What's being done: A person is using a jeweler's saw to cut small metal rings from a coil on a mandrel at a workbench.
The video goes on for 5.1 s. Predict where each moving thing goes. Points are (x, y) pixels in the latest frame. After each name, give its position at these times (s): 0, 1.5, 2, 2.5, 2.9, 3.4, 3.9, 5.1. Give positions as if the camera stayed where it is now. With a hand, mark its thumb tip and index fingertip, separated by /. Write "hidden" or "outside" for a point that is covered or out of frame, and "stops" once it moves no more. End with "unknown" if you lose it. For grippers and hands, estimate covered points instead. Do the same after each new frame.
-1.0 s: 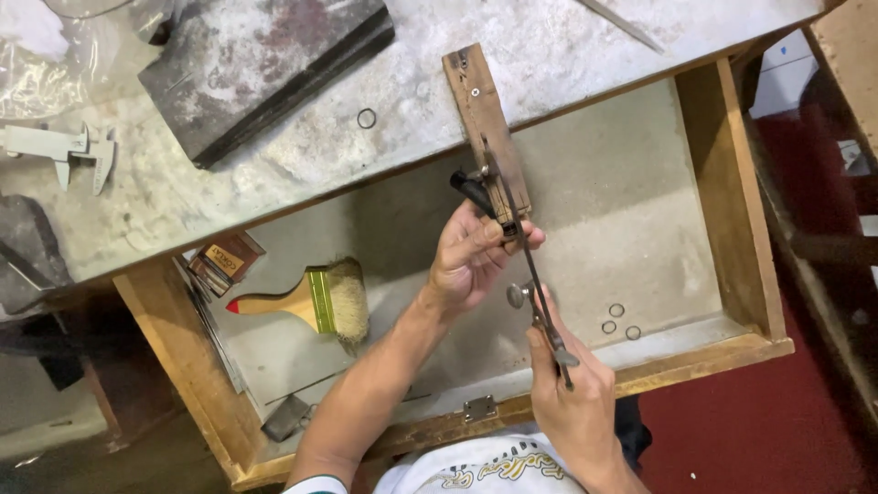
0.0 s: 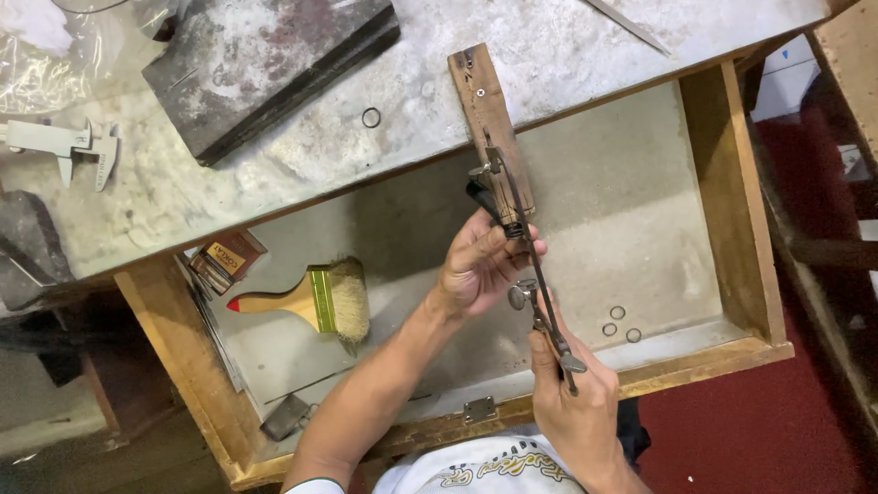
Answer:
jeweler's saw: (535, 268) (545, 308) (523, 311) (491, 317) (503, 312) (505, 319) (672, 283) (667, 300)
small metal ring: hidden (523, 313) (525, 326) (524, 322) (519, 316) (508, 303) (502, 290) (544, 307)
left hand: (503, 234)/(517, 208) (519, 320)/(518, 315) (520, 343)/(511, 330) (519, 333)/(519, 332) (511, 328)/(502, 332) (501, 313)/(495, 322) (489, 293)/(504, 297) (459, 224)/(439, 197)
right hand: (534, 344)/(546, 299) (547, 387)/(553, 343) (542, 380)/(551, 345) (543, 370)/(543, 348) (533, 368)/(541, 340) (541, 367)/(540, 342) (651, 368)/(677, 338) (548, 316)/(551, 325)

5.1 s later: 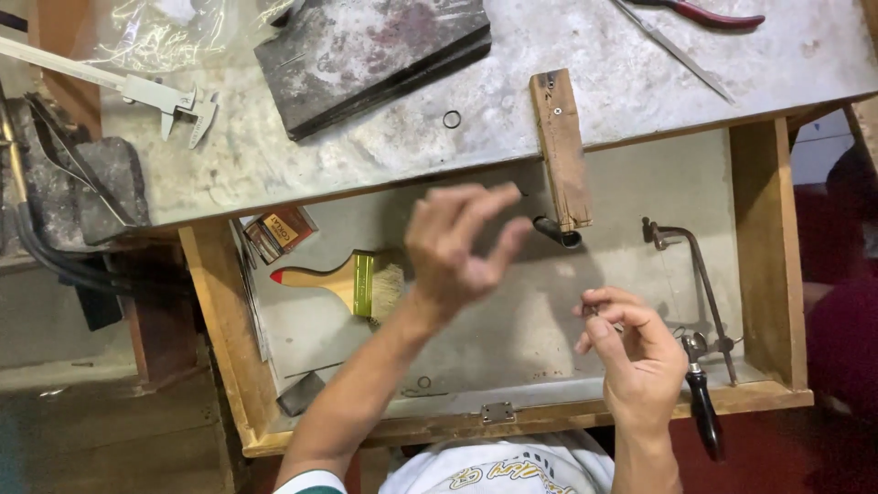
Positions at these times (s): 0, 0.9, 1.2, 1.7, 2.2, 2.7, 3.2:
small metal ring: (590, 312) (614, 338) (610, 357) (606, 360) (610, 374) (612, 378) (613, 384)
small metal ring: (451, 119) (589, 326) (603, 359) (601, 361) (608, 377) (611, 381) (612, 387)
left hand: (526, 221)/(511, 195) (579, 337)/(586, 328) (591, 372)/(597, 358) (596, 372)/(600, 353) (602, 389)/(603, 369) (606, 392)/(609, 373) (607, 401)/(609, 380)
right hand: (593, 320)/(594, 330) (611, 354)/(627, 344) (611, 369)/(619, 340) (593, 364)/(611, 341) (595, 383)/(613, 355) (599, 385)/(613, 355) (601, 388)/(613, 363)

